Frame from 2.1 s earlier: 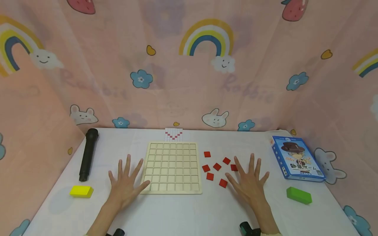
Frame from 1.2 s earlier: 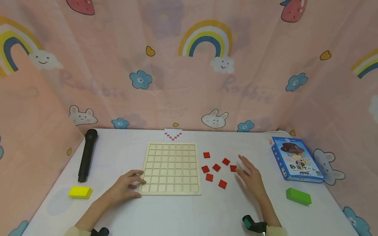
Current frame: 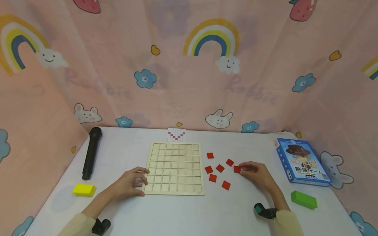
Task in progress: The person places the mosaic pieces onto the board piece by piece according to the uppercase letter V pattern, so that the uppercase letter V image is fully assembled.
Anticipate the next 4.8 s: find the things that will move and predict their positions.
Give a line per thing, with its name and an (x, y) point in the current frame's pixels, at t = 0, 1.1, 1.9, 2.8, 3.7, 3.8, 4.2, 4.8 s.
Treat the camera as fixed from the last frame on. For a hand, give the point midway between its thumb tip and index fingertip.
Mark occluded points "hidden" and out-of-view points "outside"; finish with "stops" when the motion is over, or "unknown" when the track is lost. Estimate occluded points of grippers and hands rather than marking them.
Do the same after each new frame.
red square mosaic tile: (237, 169) (237, 172) (230, 174) (212, 176) (186, 178) (184, 178) (179, 178) (177, 179)
right hand: (244, 167) (245, 169) (238, 172) (220, 175) (193, 177) (191, 177) (187, 176) (185, 178)

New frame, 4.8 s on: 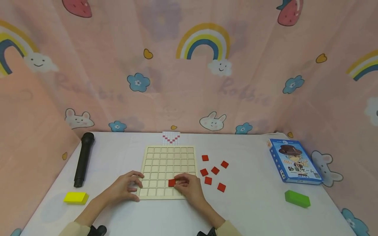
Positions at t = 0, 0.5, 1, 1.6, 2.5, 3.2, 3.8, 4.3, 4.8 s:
red square mosaic tile: (221, 187) (221, 187) (221, 187) (221, 187) (222, 187) (224, 184) (223, 184) (222, 182) (220, 179)
right hand: (180, 181) (179, 180) (181, 179) (220, 180) (229, 184) (232, 182) (231, 182) (230, 180) (228, 177)

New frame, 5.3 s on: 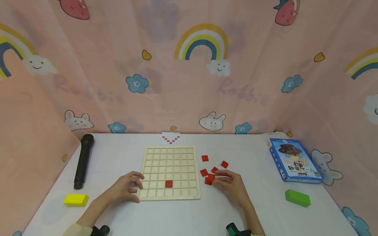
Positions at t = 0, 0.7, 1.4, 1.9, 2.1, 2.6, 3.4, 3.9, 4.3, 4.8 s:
red square mosaic tile: (211, 178) (191, 174) (172, 176) (168, 175) (167, 176) (165, 176) (162, 177) stops
right hand: (220, 175) (200, 173) (179, 173) (175, 173) (174, 173) (172, 173) (174, 171) (202, 166) (231, 160) (234, 163)

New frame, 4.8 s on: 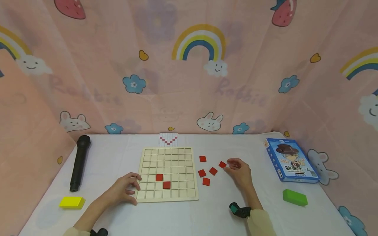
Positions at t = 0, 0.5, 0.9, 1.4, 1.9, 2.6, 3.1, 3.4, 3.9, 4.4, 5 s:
red square mosaic tile: (223, 165) (222, 163) (222, 164) (224, 163) (224, 164) (222, 163) (212, 166) (201, 165) (183, 165) (165, 169) (156, 170)
right hand: (231, 163) (229, 162) (229, 162) (231, 160) (232, 161) (230, 160) (219, 163) (209, 163) (190, 163) (172, 166) (163, 167)

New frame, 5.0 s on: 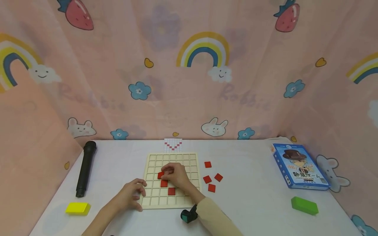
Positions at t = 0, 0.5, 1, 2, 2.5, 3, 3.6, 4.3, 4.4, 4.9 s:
red square mosaic tile: (219, 178) (219, 178) (219, 178) (219, 178) (219, 178) (218, 175) (219, 174) (216, 171) (214, 171) (205, 169)
right hand: (167, 173) (166, 172) (169, 171) (219, 164) (225, 174) (225, 174) (228, 171) (225, 169) (223, 168) (215, 166)

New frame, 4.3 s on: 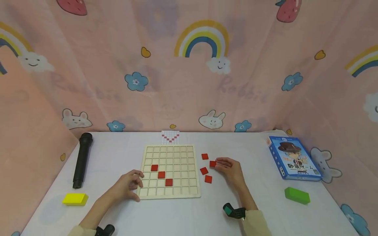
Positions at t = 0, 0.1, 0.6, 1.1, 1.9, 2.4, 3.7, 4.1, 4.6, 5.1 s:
red square mosaic tile: (213, 164) (211, 163) (203, 162) (191, 160) (167, 160) (156, 161) (148, 162) stops
right hand: (221, 161) (220, 161) (212, 159) (200, 158) (175, 158) (163, 158) (166, 154) (195, 157) (216, 178) (217, 177)

